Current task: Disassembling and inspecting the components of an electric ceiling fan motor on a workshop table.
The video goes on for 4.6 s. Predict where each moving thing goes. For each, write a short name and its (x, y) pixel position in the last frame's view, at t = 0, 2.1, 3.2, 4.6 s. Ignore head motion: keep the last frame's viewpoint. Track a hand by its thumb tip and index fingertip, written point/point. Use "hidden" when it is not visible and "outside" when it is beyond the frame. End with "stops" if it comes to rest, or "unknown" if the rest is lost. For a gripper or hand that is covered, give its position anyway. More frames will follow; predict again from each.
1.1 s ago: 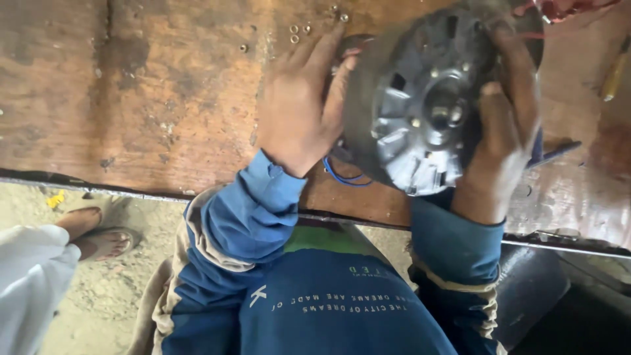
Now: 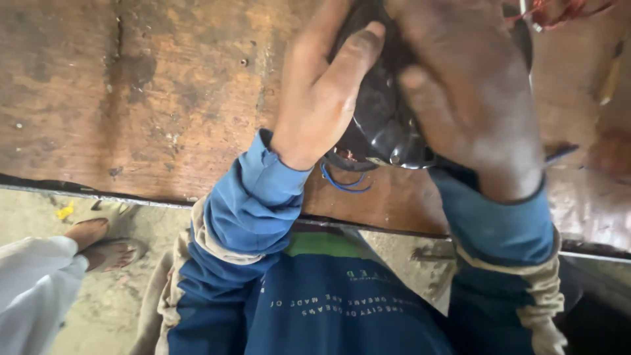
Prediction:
black vented motor end cover: (399, 94) (429, 153) hidden hidden
wound stator with rotor and wires: (350, 158) (391, 79) (450, 142) (471, 149)
left hand: (374, 29)/(379, 14) (419, 147)/(446, 91) (292, 155)/(290, 136) (428, 109)/(419, 99)
right hand: (436, 70)/outside (392, 114)/(409, 91) (505, 144)/(485, 111) (505, 187)/(514, 156)

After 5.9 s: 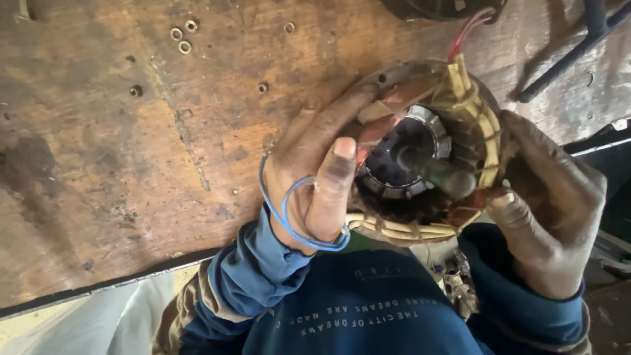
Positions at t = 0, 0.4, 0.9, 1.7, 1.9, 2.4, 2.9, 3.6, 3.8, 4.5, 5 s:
wound stator with rotor and wires: (419, 153) (430, 145) (417, 158) (412, 162) (397, 168) (410, 151) (383, 144) (350, 145) (347, 146) (387, 198) (391, 196)
left hand: (343, 142)/(363, 89) (391, 133)/(401, 80) (369, 138)/(377, 100) (401, 151)/(411, 96) (368, 150)/(387, 94) (380, 133)/(398, 91) (333, 110)/(341, 96) (270, 131)/(294, 101) (263, 153)/(277, 102) (379, 242)/(382, 169) (372, 208)/(381, 165)
right hand: (485, 184)/(509, 112) (502, 182)/(515, 125) (535, 196)/(550, 148) (531, 167)/(490, 88) (523, 174)/(472, 93) (529, 155)/(480, 80) (458, 231)/(461, 159) (455, 205)/(420, 133) (444, 194)/(414, 120) (431, 256)/(430, 209) (407, 246)/(421, 200)

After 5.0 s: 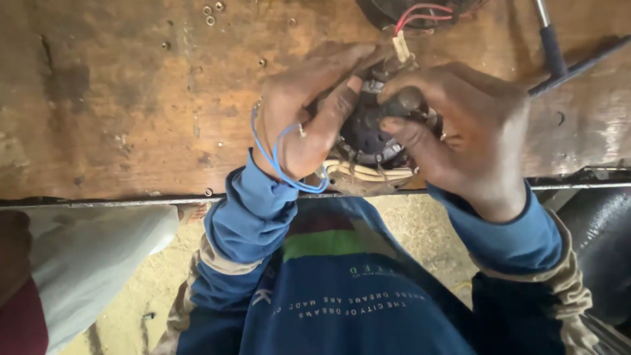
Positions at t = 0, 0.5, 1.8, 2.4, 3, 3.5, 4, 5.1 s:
grey ribbed motor end cover: (419, 12) (419, 12) (419, 12) (419, 12) (419, 12) (419, 12) hidden outside
wound stator with rotor and wires: (375, 126) (378, 122) (392, 160) stops
small black wire grommet: (456, 14) (456, 14) (563, 55) (617, 86) hidden hidden hidden hidden
left hand: (354, 86)/(365, 54) (349, 94)/(358, 55) (426, 27)/outside (563, 104)/(569, 88) outside/(495, 20) (289, 261)/(293, 215) unknown
right hand: (378, 124)/(394, 91) (516, 66)/(519, 40) (539, 57)/(559, 32) (569, 97)/outside outside (521, 80)/(521, 71) (514, 18)/(524, 9) outside

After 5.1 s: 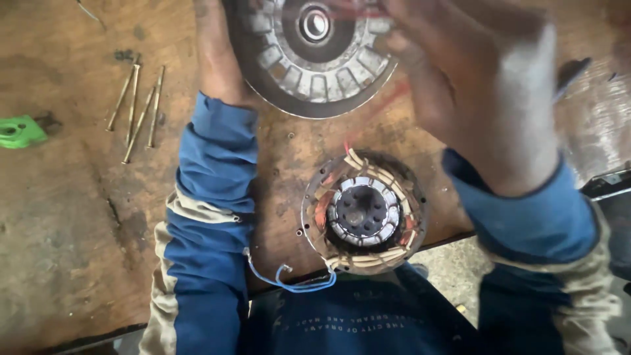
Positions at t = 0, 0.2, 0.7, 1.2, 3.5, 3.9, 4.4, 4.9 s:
grey ribbed motor end cover: (314, 39) (314, 46) (299, 59) (298, 61) hidden (356, 109) (367, 110) (322, 166)
left hand: outside outside (198, 26)/outside (192, 27)/outside (253, 52)/(244, 48) (270, 68)/(264, 73) (296, 99)/(308, 75) (240, 230)/(240, 153)
right hand: (417, 34)/(402, 17) (434, 31)/(404, 20) (378, 50)/(363, 32) (417, 45)/(383, 13) (475, 138)/(452, 68) (401, 154)/(385, 88) (410, 146)/(399, 83) (368, 229)/(353, 198)

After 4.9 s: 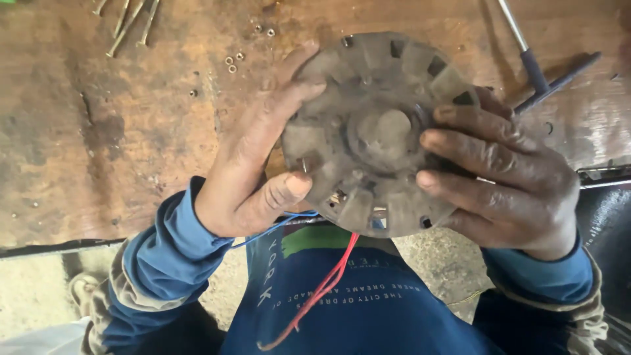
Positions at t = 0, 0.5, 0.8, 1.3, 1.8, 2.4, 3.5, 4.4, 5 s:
black vented motor end cover: hidden hidden hidden hidden hidden hidden (414, 132) (523, 126) (550, 121)
grey ribbed motor end cover: (380, 133) (428, 75) (376, 26) (252, 27) (186, 29) (163, 40) stops
wound stator with rotor and wires: (384, 173) (384, 173) (384, 173) (384, 173) (384, 173) (384, 173) (416, 176) (347, 123) (345, 119)
left hand: (300, 189)/(306, 90) (310, 97)/outside (313, 36)/(315, 19) outside/(202, 1) outside (331, 154)/(313, 137) (375, 150)/(360, 122) (316, 105)/(300, 78) (319, 103)/(307, 70)
right hand: (414, 216)/(421, 181) (478, 178)/(501, 86) (520, 60)/outside (511, 83)/(499, 55) (487, 164)/(482, 117) (463, 183)/(459, 140) (455, 165)/(469, 120) (603, 156)/(613, 106) (630, 160)/outside

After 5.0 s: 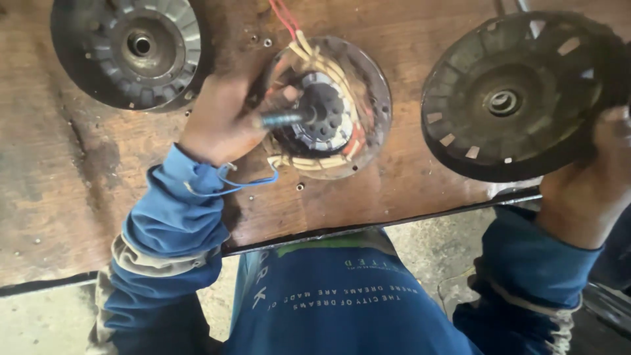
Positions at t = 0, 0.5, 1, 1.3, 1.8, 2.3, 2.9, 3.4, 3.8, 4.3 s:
black vented motor end cover: (523, 97) (474, 72) (362, 65) (355, 75) (374, 91) (353, 79) outside outside stops
grey ribbed motor end cover: (128, 41) (128, 41) (128, 41) (128, 41) (128, 41) (128, 41) (128, 41) (128, 41) (128, 41) (162, 42)
wound stator with rotor and wires: (323, 108) (353, 113) stops
left hand: (296, 95)/(281, 62) (236, 74)/(226, 39) (207, 171)/(198, 49) (207, 181)/(209, 57) (213, 203)/(196, 84) (202, 187)/(189, 78) outside outside (201, 124)/(138, 61) (118, 61)/(135, 46)
right hand: (601, 125)/(598, 82) (592, 62)/(545, 14) (481, 28)/outside (517, 24)/outside (515, 73)/(443, 5) (487, 96)/outside outside outside outside outside

